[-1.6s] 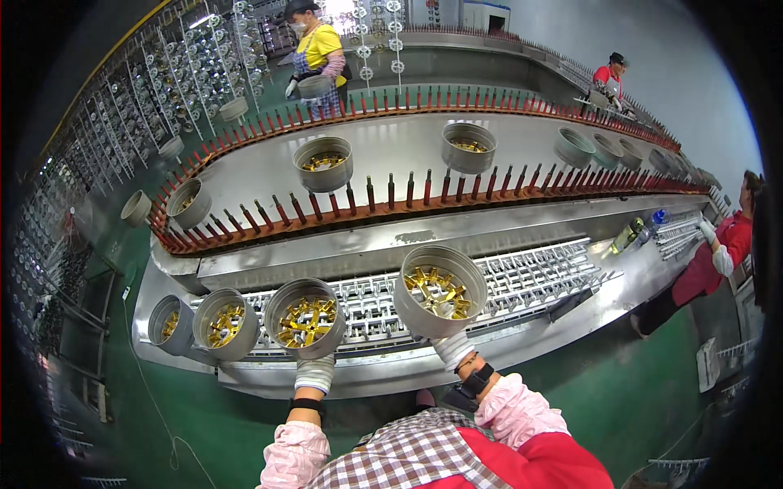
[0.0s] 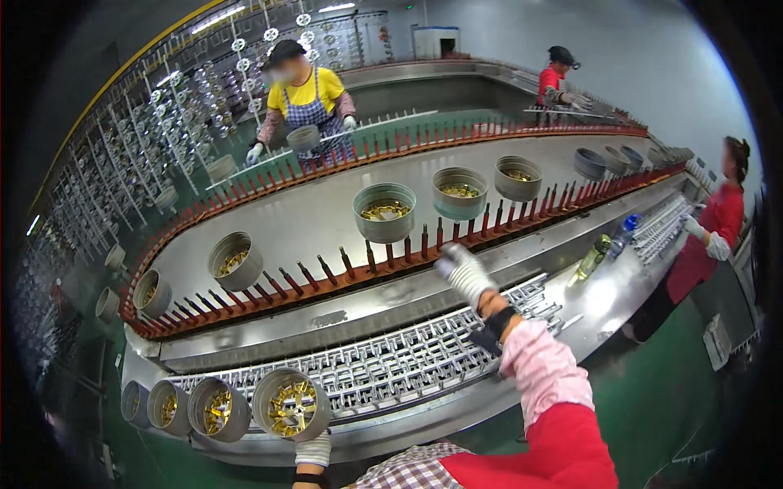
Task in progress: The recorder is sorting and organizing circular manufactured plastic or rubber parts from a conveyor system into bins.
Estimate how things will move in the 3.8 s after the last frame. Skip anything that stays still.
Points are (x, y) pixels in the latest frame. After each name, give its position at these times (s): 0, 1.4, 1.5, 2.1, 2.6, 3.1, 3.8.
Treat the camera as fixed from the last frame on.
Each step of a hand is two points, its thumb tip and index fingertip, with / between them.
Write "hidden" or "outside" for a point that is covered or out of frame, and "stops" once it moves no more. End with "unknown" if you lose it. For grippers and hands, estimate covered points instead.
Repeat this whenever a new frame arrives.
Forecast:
grey round bowl fixture with gold parts: (291, 405) (326, 379) (326, 377) (328, 380) (318, 387) (324, 404) (332, 402)
greenish round bowl fixture with gold parts: (459, 193) (465, 339) (466, 335) (456, 348) (459, 359) stops
beige-grey round bowl fixture: (615, 160) (615, 160) (615, 160) (615, 160) (615, 160) (552, 183) (604, 199)
left hand: (320, 423)/(314, 412) (350, 403)/(346, 392) (350, 402)/(347, 391) (352, 402)/(349, 389) (353, 408)/(350, 398) (365, 420)/(362, 419) (372, 421)/(366, 416)
right hand: (435, 268)/(436, 262) (454, 366)/(452, 362) (453, 365)/(451, 364) (449, 372)/(445, 364) (526, 328)/(516, 326) (532, 216)/(538, 211) (561, 250)/(558, 246)

